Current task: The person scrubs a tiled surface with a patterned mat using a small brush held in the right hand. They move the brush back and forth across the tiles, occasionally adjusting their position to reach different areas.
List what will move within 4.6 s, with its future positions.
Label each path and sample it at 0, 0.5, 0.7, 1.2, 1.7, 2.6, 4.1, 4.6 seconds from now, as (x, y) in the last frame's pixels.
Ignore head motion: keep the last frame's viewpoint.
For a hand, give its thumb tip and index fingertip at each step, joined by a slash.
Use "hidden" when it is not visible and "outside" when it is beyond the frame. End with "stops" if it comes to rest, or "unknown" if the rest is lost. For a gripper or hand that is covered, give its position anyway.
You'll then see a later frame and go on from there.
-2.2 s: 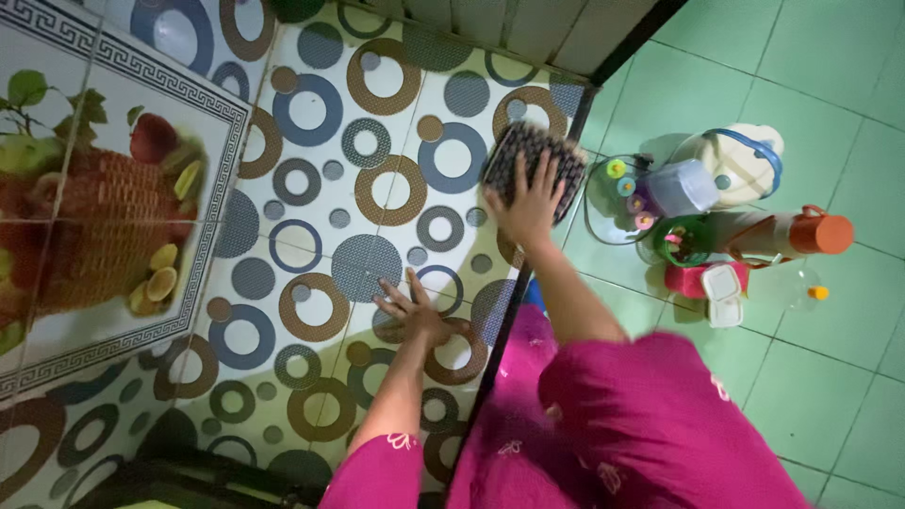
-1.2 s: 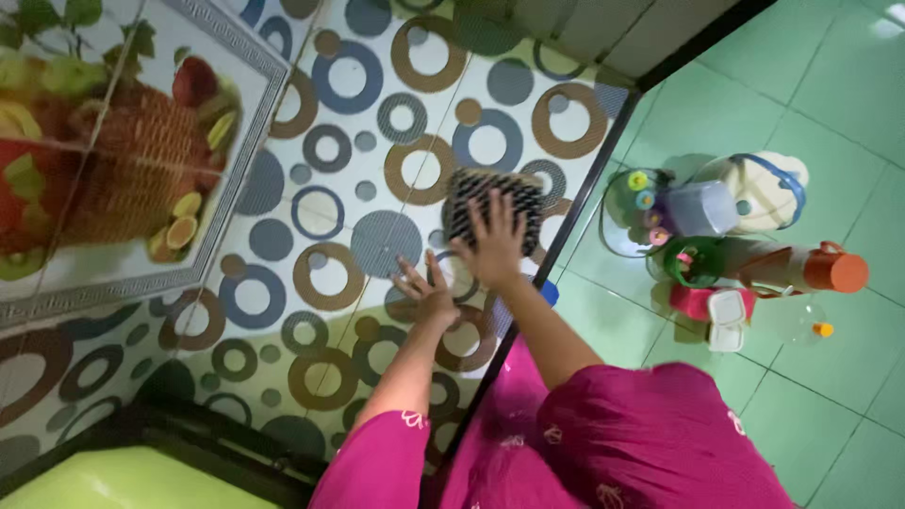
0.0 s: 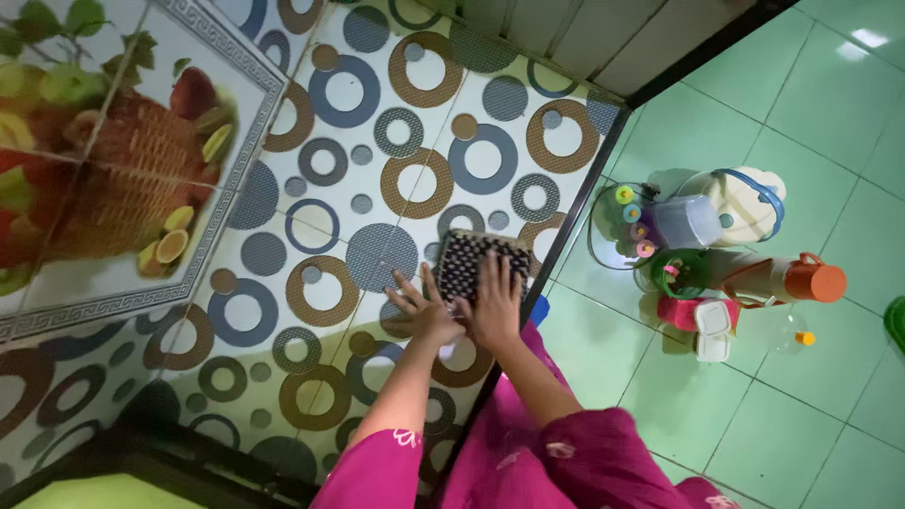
black and white woven cloth pad: (484, 271) (520, 109) (575, 127) (509, 267) (572, 145) (503, 285) (441, 275) (385, 315)
left hand: (473, 323)/(420, 262) (471, 321)/(416, 257) (472, 325)/(418, 260) (472, 325)/(414, 259) (479, 330)/(420, 263) (534, 330)/(522, 275) (462, 304)/(460, 271) (418, 323)/(403, 298)
right hand: (454, 296)/(475, 258) (488, 133)/(505, 94) (546, 144)/(571, 109) (477, 289)/(501, 256) (537, 170)/(565, 131) (543, 331)/(538, 315) (563, 353)/(560, 328) (535, 359)/(529, 335)

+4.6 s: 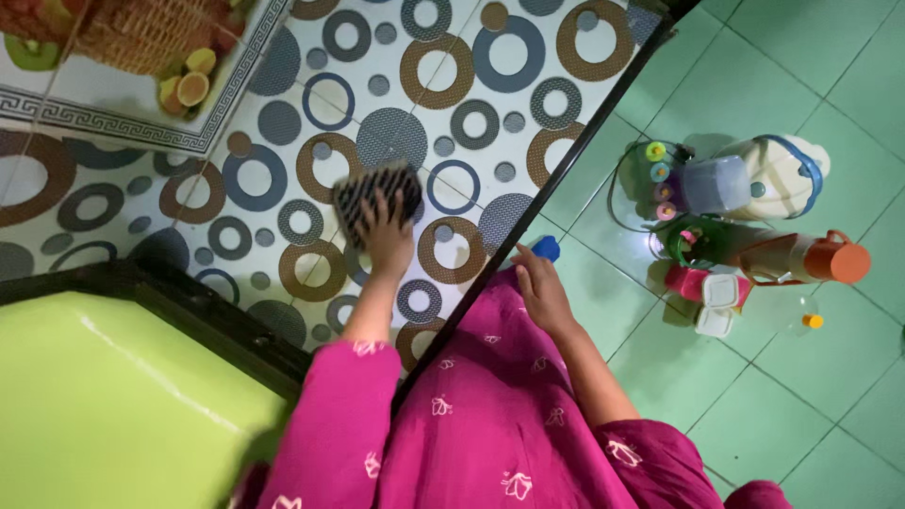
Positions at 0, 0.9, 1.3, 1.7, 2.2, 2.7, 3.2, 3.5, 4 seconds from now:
black and white woven cloth pad: (378, 204) (453, 142) (484, 237) (476, 249) (535, 157) (443, 234) (448, 136) (456, 186) (475, 73)
left hand: (410, 220)/(399, 190) (478, 168)/(477, 141) (490, 277)/(510, 249) (479, 291)/(499, 261) (536, 199)/(555, 161) (453, 273)/(458, 231) (477, 172)/(467, 137) (476, 225)/(475, 182) (508, 94)/(504, 68)
right hand: (520, 270)/(519, 246) (527, 271)/(528, 248) (531, 274)/(535, 250) (525, 275)/(528, 252) (564, 260)/(574, 237) (528, 249)/(537, 227) (529, 241)/(538, 215) (542, 216)/(551, 195) (550, 212)/(559, 193)

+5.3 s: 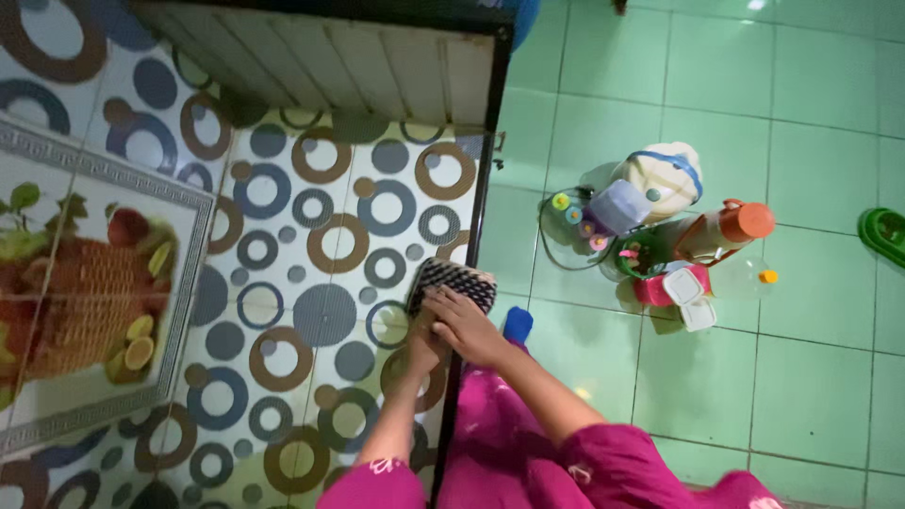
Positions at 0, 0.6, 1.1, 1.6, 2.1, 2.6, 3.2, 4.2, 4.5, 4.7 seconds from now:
black and white woven cloth pad: (452, 290) (441, 268) (394, 203) (408, 168) (554, 181) (392, 213) (498, 218) (421, 274) (393, 292) (398, 287)
left hand: (452, 324)/(440, 294) (377, 317)/(346, 302) (379, 320)/(349, 305) (379, 320)/(350, 303) (373, 321)/(343, 303) (376, 318)/(347, 302) (379, 327)/(347, 309) (376, 327)/(346, 309) (395, 343)/(389, 305) (432, 322)/(412, 280)
right hand: (437, 326)/(430, 299) (409, 279)/(417, 244) (358, 217)/(366, 171) (397, 193)/(387, 161) (550, 190)/(555, 167) (410, 240)/(382, 206) (506, 240)/(500, 213) (405, 304)/(406, 266) (407, 313)/(400, 281) (439, 367)/(438, 324)

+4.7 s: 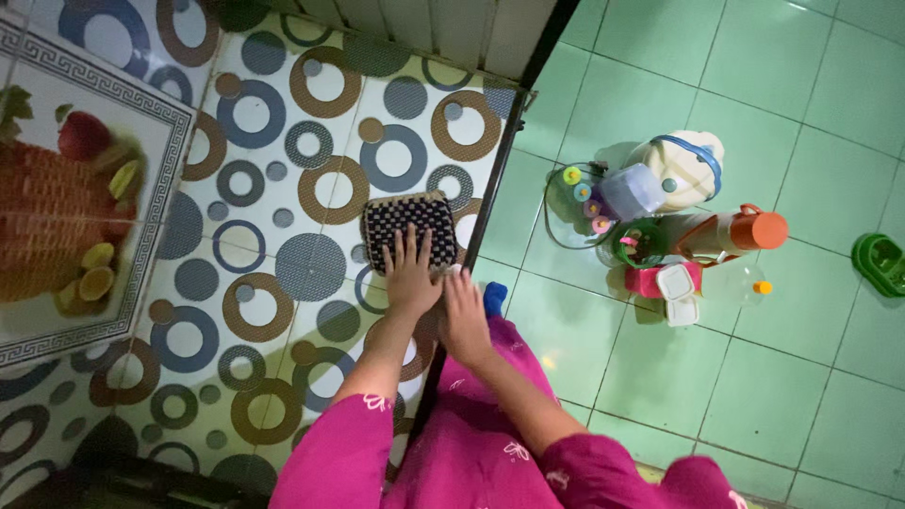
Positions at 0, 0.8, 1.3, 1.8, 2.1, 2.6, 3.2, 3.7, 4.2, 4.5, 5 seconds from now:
black and white woven cloth pad: (410, 233) (373, 306) (391, 226) (355, 306) (257, 316) (370, 221) (278, 303) (427, 216) (451, 276) (470, 207) (425, 278)
left hand: (443, 274)/(427, 227) (413, 334)/(393, 305) (439, 244)/(411, 202) (411, 321)/(369, 287) (298, 313)/(254, 301) (409, 228)/(387, 197) (323, 310)/(297, 289) (463, 238)/(450, 206) (405, 320)/(343, 292) (410, 335)/(343, 287) (408, 338)/(346, 283)
right hand: (446, 321)/(450, 278) (441, 332)/(458, 268) (445, 330)/(463, 264) (456, 329)/(470, 268) (452, 331)/(472, 269) (453, 332)/(473, 269) (456, 332)/(475, 266) (452, 332)/(487, 276) (421, 320)/(425, 277) (436, 239)/(449, 196) (390, 306)/(406, 263)

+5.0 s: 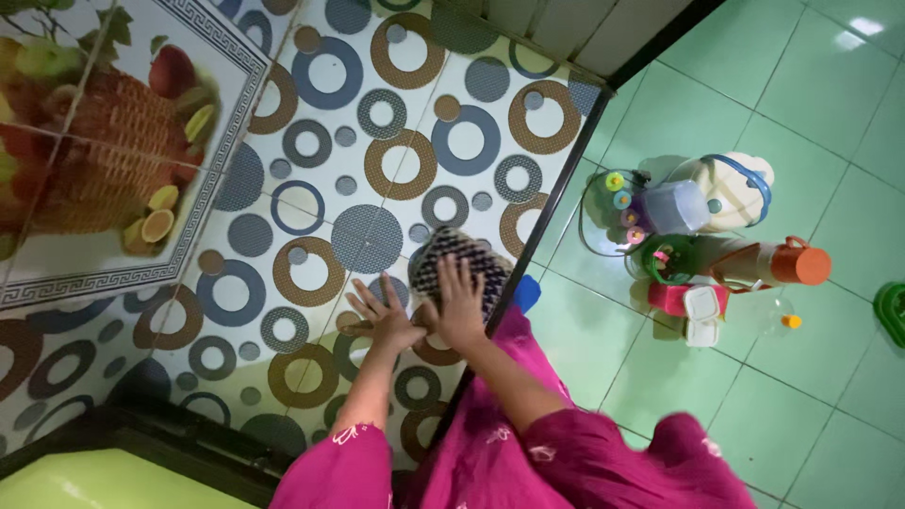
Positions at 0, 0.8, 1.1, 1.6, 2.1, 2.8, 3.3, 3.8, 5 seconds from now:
black and white woven cloth pad: (460, 276) (487, 285) (497, 223) (514, 237) (450, 255) (442, 217) (421, 272) (444, 211) (455, 218)
left hand: (435, 332)/(381, 272) (437, 326)/(377, 272) (441, 329)/(381, 274) (441, 327)/(380, 271) (428, 311)/(440, 260) (473, 237)/(455, 202) (448, 296)/(434, 261) (473, 233)/(462, 195) (479, 246)/(472, 212)
right hand: (423, 300)/(442, 260) (444, 306)/(475, 270) (458, 248)/(483, 205) (469, 258)/(510, 221) (440, 253)/(435, 240) (475, 348)/(477, 310) (474, 345)/(466, 302) (470, 330)/(468, 296) (473, 336)/(475, 295)

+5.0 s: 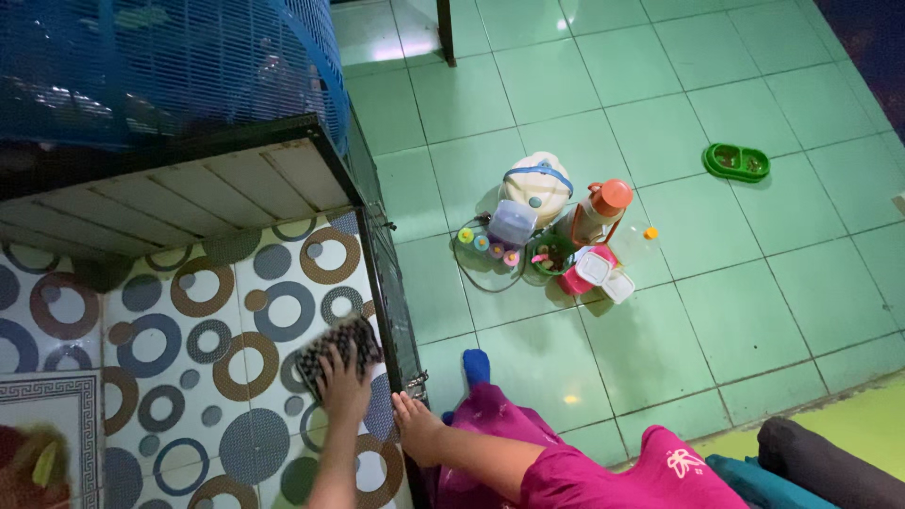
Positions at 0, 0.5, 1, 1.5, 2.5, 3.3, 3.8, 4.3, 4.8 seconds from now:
black and white woven cloth pad: (337, 356) (342, 478) (344, 330) (346, 505) (334, 470) (339, 349) (371, 444) (369, 302) (406, 453)
left hand: (372, 366)/(350, 341) (383, 478)/(352, 452) (379, 337)/(358, 315) (375, 494)/(350, 462) (369, 457)/(346, 428) (371, 358)/(353, 333) (403, 467)/(386, 428) (402, 318)/(385, 290) (434, 482)/(422, 438)
right hand: (415, 448)/(398, 408) (423, 453)/(403, 411) (410, 445)/(396, 412) (414, 451)/(398, 413) (406, 454)/(398, 418) (418, 458)/(408, 418) (433, 448)/(417, 430) (463, 409)/(450, 389) (459, 389)/(450, 377)

